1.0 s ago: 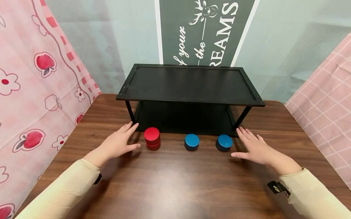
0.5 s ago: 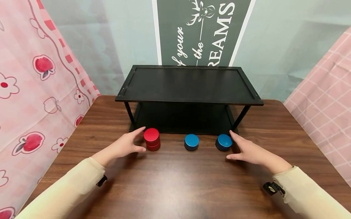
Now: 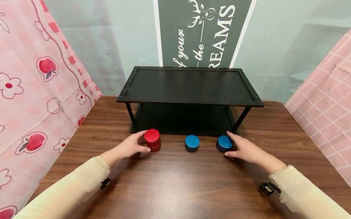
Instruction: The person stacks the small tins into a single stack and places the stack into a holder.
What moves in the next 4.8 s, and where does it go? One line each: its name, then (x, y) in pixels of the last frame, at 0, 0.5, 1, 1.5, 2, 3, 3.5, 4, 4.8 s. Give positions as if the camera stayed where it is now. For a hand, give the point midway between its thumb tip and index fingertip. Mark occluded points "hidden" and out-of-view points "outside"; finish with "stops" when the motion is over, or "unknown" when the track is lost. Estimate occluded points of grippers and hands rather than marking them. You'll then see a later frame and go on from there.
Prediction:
round blue tin: (224, 144) (224, 144) (224, 144) (224, 143) (223, 143) (223, 138) (221, 136) (220, 134) (214, 133)
right hand: (231, 144) (229, 144) (229, 144) (229, 144) (228, 143) (228, 139) (226, 138) (225, 135) (218, 135)

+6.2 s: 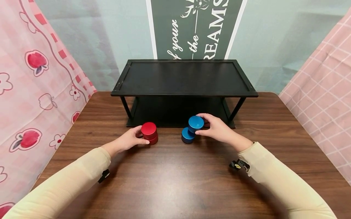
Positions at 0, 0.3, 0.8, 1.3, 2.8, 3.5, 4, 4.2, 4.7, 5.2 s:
round blue tin: (196, 124) (192, 124) (188, 124) (185, 124) (160, 124) (155, 123) (150, 124) stops
right hand: (199, 125) (196, 125) (191, 125) (188, 125) (162, 125) (157, 124) (152, 124) stops

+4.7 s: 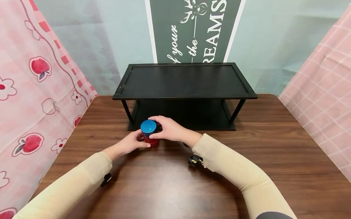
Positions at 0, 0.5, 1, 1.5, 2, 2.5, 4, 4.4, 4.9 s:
round blue tin: (188, 142) (188, 142) (188, 142) (188, 142) (188, 142) (188, 142) (191, 134) (190, 130) (188, 128)
right hand: (151, 129) (152, 128) (152, 128) (164, 125) (183, 126) (193, 135) (192, 134) (191, 130) (190, 128)

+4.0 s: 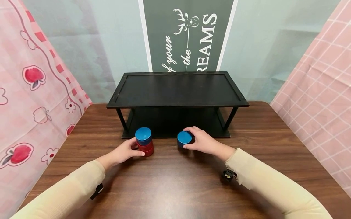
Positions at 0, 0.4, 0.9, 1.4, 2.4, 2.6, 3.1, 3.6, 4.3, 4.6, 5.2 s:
round blue tin: (184, 140) (183, 136) (182, 134) (182, 131) (172, 126) (169, 126) (166, 125) (160, 124) (148, 125) (145, 127) (143, 127)
right hand: (187, 140) (185, 137) (185, 134) (184, 131) (174, 126) (172, 126) (168, 125) (161, 124) (150, 126) (147, 126) (145, 127)

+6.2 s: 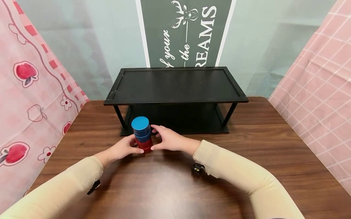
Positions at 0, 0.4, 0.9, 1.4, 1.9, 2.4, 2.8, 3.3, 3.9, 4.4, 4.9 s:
stacked pair of red tins: (145, 145) (145, 145) (145, 145) (148, 146) (153, 144) (159, 141) (165, 140) (170, 140) (175, 140) (180, 140) (184, 138)
round blue tin: (143, 137) (143, 137) (143, 138) (147, 138) (153, 137) (160, 133) (166, 133) (173, 133) (179, 132) (184, 132) (189, 130)
round blue tin: (141, 126) (141, 126) (140, 126) (146, 126) (151, 124) (158, 119) (163, 117) (170, 117) (177, 116) (182, 116) (187, 114)
left hand: (146, 144) (144, 146) (145, 148) (148, 147) (153, 146) (159, 142) (164, 141) (170, 140) (174, 139) (179, 138) (183, 137)
right hand: (152, 137) (151, 143) (150, 146) (153, 146) (158, 144) (165, 140) (171, 139) (176, 139) (181, 139) (187, 138) (191, 138)

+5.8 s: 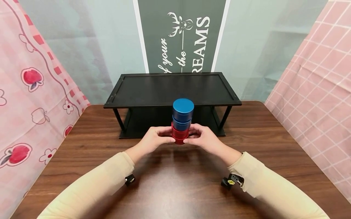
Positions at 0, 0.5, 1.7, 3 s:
stacked pair of red tins: (180, 136) (180, 127) (182, 106) (181, 90)
round blue tin: (182, 124) (182, 116) (183, 90) (182, 73)
round blue tin: (183, 109) (183, 99) (185, 71) (184, 56)
left hand: (179, 135) (178, 127) (180, 106) (180, 90)
right hand: (187, 135) (187, 128) (188, 105) (188, 89)

